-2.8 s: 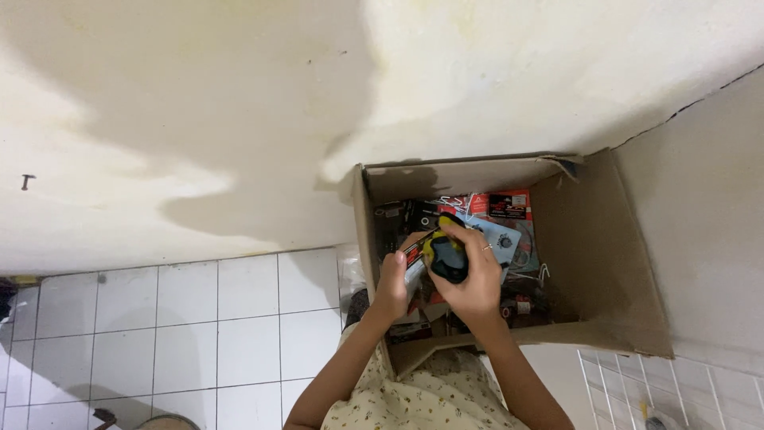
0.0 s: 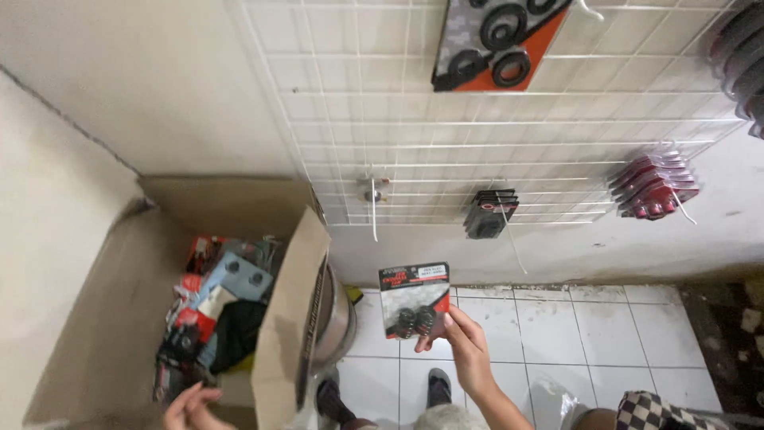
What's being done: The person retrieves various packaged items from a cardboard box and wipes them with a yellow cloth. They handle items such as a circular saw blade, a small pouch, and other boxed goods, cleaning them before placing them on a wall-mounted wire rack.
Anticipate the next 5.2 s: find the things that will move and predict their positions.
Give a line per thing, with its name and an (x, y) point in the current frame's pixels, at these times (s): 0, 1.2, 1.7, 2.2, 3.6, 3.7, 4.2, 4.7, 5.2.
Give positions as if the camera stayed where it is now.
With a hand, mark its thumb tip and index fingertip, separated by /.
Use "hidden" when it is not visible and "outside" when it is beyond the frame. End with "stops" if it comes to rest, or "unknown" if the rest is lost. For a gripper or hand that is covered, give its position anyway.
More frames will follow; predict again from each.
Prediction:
yellow cloth with dark backing: (239, 337) (239, 337) (239, 337) (239, 337) (239, 337) (239, 337) (239, 337) (233, 328) (252, 326)
red and black pack of springs: (415, 301) (507, 295) (504, 293) (508, 293) (493, 214) (493, 214) (493, 214) hidden hidden
left hand: (205, 404)/(206, 395) (533, 323)/(514, 289) (523, 319)/(506, 287) (513, 313)/(506, 279) (408, 400)/(419, 389) (382, 412)/(393, 405) outside (237, 326)/(228, 328) (224, 327)/(221, 329)
right hand: (448, 319)/(424, 308) (544, 301)/(529, 298) (541, 293)/(525, 293) (537, 295)/(522, 291) (465, 343)/(447, 326) (433, 337)/(415, 329) (276, 321)/(278, 339) (218, 278)/(207, 297) (216, 294)/(202, 295)

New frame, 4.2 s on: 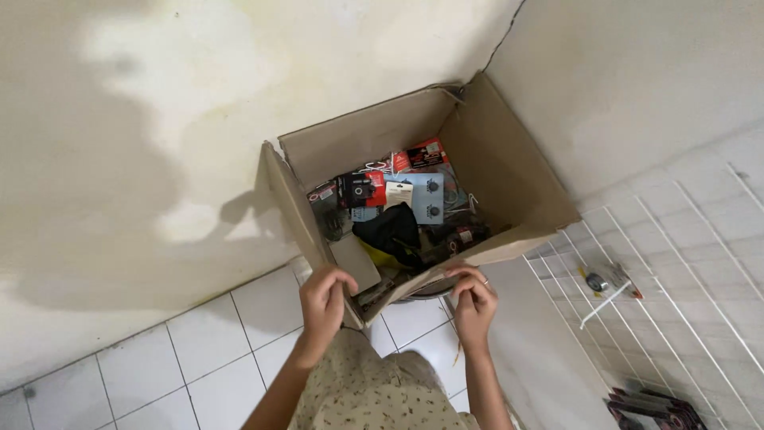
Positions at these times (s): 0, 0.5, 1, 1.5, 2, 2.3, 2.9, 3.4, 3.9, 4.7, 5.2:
yellow cloth with dark backing: (388, 236) (401, 230) (405, 241) (437, 217) (465, 191) (440, 170) (407, 176) (423, 183) (457, 165) (431, 181) (440, 170)
left hand: (341, 274)/(357, 286) (410, 237)/(400, 226) (398, 222)/(390, 218) (412, 221)/(417, 211) (427, 223)/(416, 204) (380, 177)/(376, 172) (400, 197)/(398, 180) (402, 191)/(394, 165) (393, 195)/(389, 172) (367, 176)/(367, 164) (369, 187)/(366, 184)
right hand: (462, 287)/(455, 302) (468, 212)/(452, 217) (451, 218)/(442, 206) (459, 223)/(466, 212) (494, 169)/(512, 158) (486, 160)/(491, 157) (405, 177)/(420, 169) (433, 175)/(439, 166) (517, 131)/(523, 120) (493, 129)/(493, 130) (504, 133)/(500, 127)

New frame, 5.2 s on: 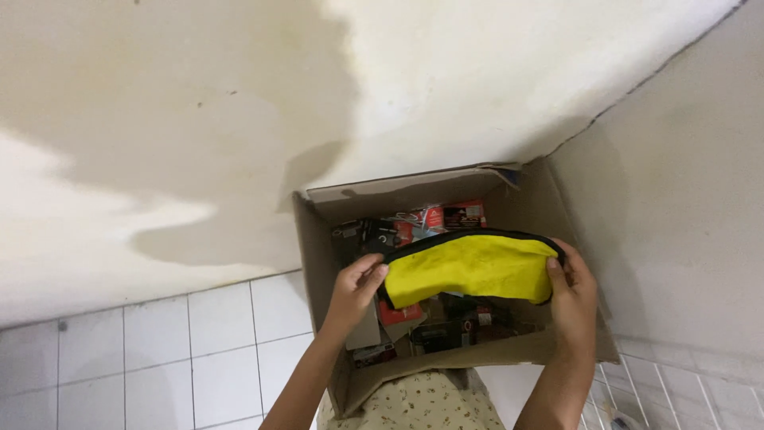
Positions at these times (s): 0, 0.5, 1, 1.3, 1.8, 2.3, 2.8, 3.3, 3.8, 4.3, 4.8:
yellow cloth with dark backing: (470, 268) (464, 270) (462, 280) (448, 292) (401, 282) (415, 292) (574, 231) (471, 261) (463, 259) (489, 252) (547, 262)
left hand: (386, 270)/(386, 260) (371, 254)/(385, 267) (399, 285)/(401, 270) (384, 272)/(392, 248) (391, 279)/(388, 239) (393, 297)/(358, 223) (379, 253)/(373, 225) (473, 308)/(476, 220) (446, 232)/(437, 211) (451, 259)/(462, 232) (411, 265)/(422, 247)
right hand: (554, 254)/(552, 240) (548, 254)/(540, 249) (509, 279)/(524, 250) (513, 272)/(525, 247) (413, 310)/(400, 288) (436, 297)/(440, 269) (572, 266)/(590, 238) (484, 303)/(529, 266) (494, 279)/(528, 236) (507, 269)/(512, 245) (568, 258)/(603, 248)

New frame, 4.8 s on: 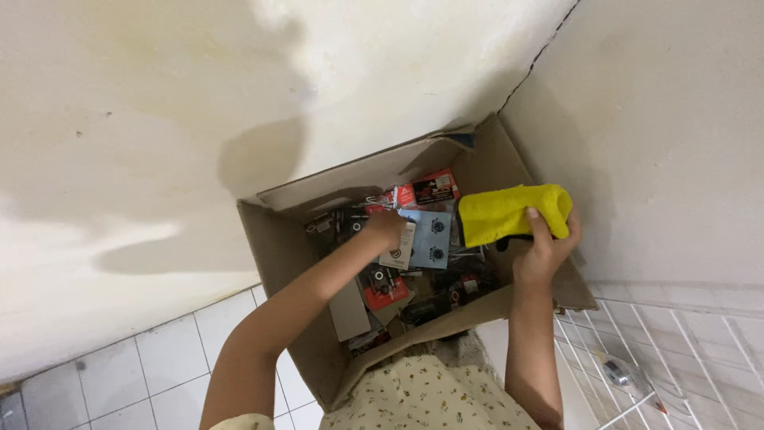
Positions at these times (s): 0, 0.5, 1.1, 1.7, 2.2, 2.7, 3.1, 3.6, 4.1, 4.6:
yellow cloth with dark backing: (513, 215) (530, 223) (531, 223) (403, 172) (387, 187) (376, 189) (377, 177) (377, 180) (379, 186) (367, 213)
white and yellow bearing blister pack: (399, 247) (400, 242) (325, 269) (140, 286) (107, 203) (263, 112) (322, 167) (295, 156) (275, 162) (156, 92)
left hand: (392, 242)/(402, 222) (412, 224)/(418, 218) (396, 217)/(427, 161) (286, 162)/(347, 146) (322, 157)/(357, 157) (326, 161)/(363, 148) (343, 171)/(368, 167) (337, 165)/(377, 166) (339, 165)/(375, 161) (299, 166)/(335, 125)
right hand: (533, 207)/(567, 190) (568, 200)/(571, 189) (566, 192)/(582, 183) (390, 161)/(393, 145) (372, 173)/(376, 160) (370, 186)/(364, 164) (381, 185)/(375, 166) (378, 186)/(372, 176) (369, 196)/(361, 188) (360, 207)/(360, 196)

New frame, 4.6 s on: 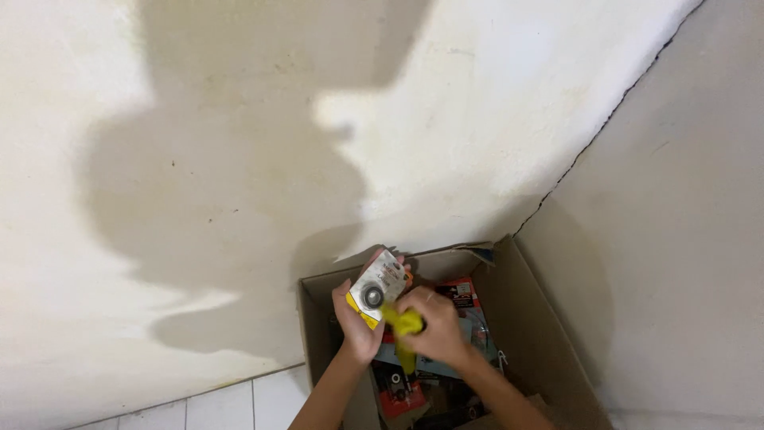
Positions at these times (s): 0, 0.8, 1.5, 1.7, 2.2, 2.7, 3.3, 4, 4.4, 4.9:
yellow cloth with dark backing: (405, 331) (418, 315) (425, 317) (415, 331) (429, 320) (424, 330) (408, 347) (392, 346) (411, 340) (406, 349)
white and yellow bearing blister pack: (377, 288) (387, 300) (395, 313) (394, 316) (394, 316) (381, 330) (377, 337) (381, 331) (383, 339) (384, 347)
left hand: (352, 281)/(387, 248) (374, 295)/(400, 261) (371, 298)/(392, 300) (370, 299)/(389, 302) (369, 299)/(386, 304) (356, 316)/(365, 324) (348, 324)/(367, 330) (352, 314)/(382, 313) (354, 318)/(368, 313) (371, 318)/(381, 326)
right hand: (399, 323)/(402, 314) (413, 290)/(426, 281) (416, 288)/(426, 283) (406, 295)/(418, 290) (420, 288)/(427, 280) (412, 293)/(421, 290) (393, 316)/(399, 310) (378, 337)/(392, 338) (391, 309)/(403, 309) (381, 328)/(395, 321)

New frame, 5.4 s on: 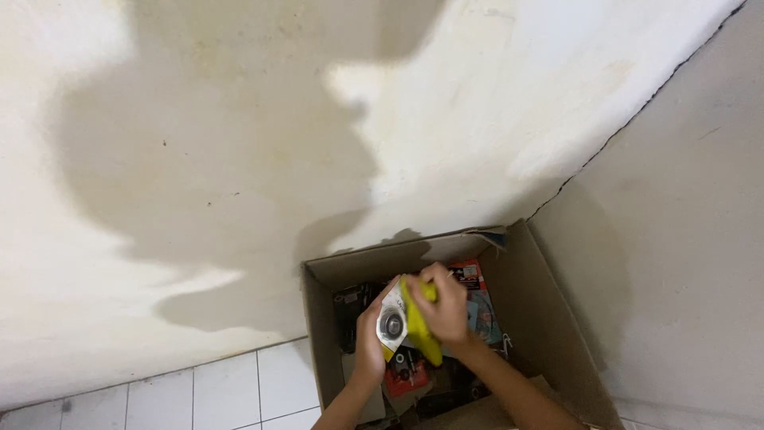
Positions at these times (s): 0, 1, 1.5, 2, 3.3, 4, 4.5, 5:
yellow cloth with dark backing: (420, 320) (400, 353) (420, 351) (425, 321) (428, 310) (418, 323) (406, 328) (408, 348)
white and yellow bearing blister pack: (393, 320) (378, 300) (408, 305) (392, 311) (387, 306) (396, 317) (371, 301) (387, 306)
left hand: (378, 307)/(400, 283) (354, 297)/(376, 259) (407, 310)/(415, 277) (367, 297)/(398, 287) (382, 283)/(395, 259) (383, 296)/(415, 309) (347, 287)/(374, 253) (367, 286)/(399, 265)
right hand: (410, 283)/(421, 285) (387, 333)/(401, 336) (410, 308)/(421, 311) (420, 273)/(416, 267) (450, 261)/(433, 262) (403, 286)/(412, 279) (394, 296)/(399, 294) (387, 307)/(397, 315)

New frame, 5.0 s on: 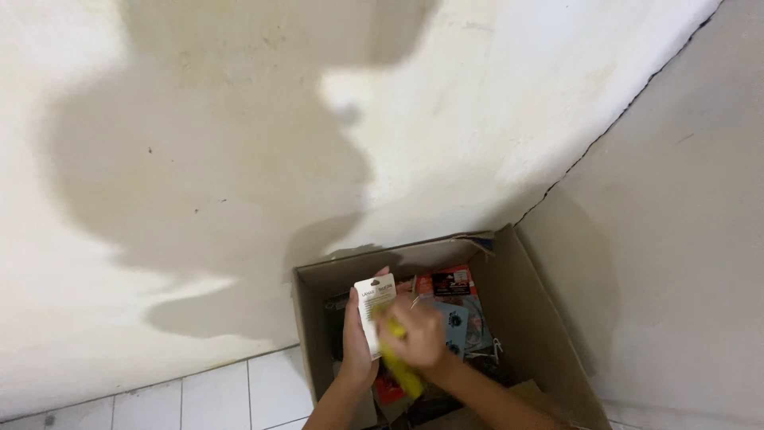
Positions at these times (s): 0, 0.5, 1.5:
yellow cloth with dark backing: (399, 355) (392, 378) (459, 302)
left hand: (357, 292)/(390, 271) (364, 292)/(393, 306) (370, 298)/(394, 280)
right hand: (377, 314)/(388, 321) (359, 343)/(376, 347) (400, 318)/(399, 291)

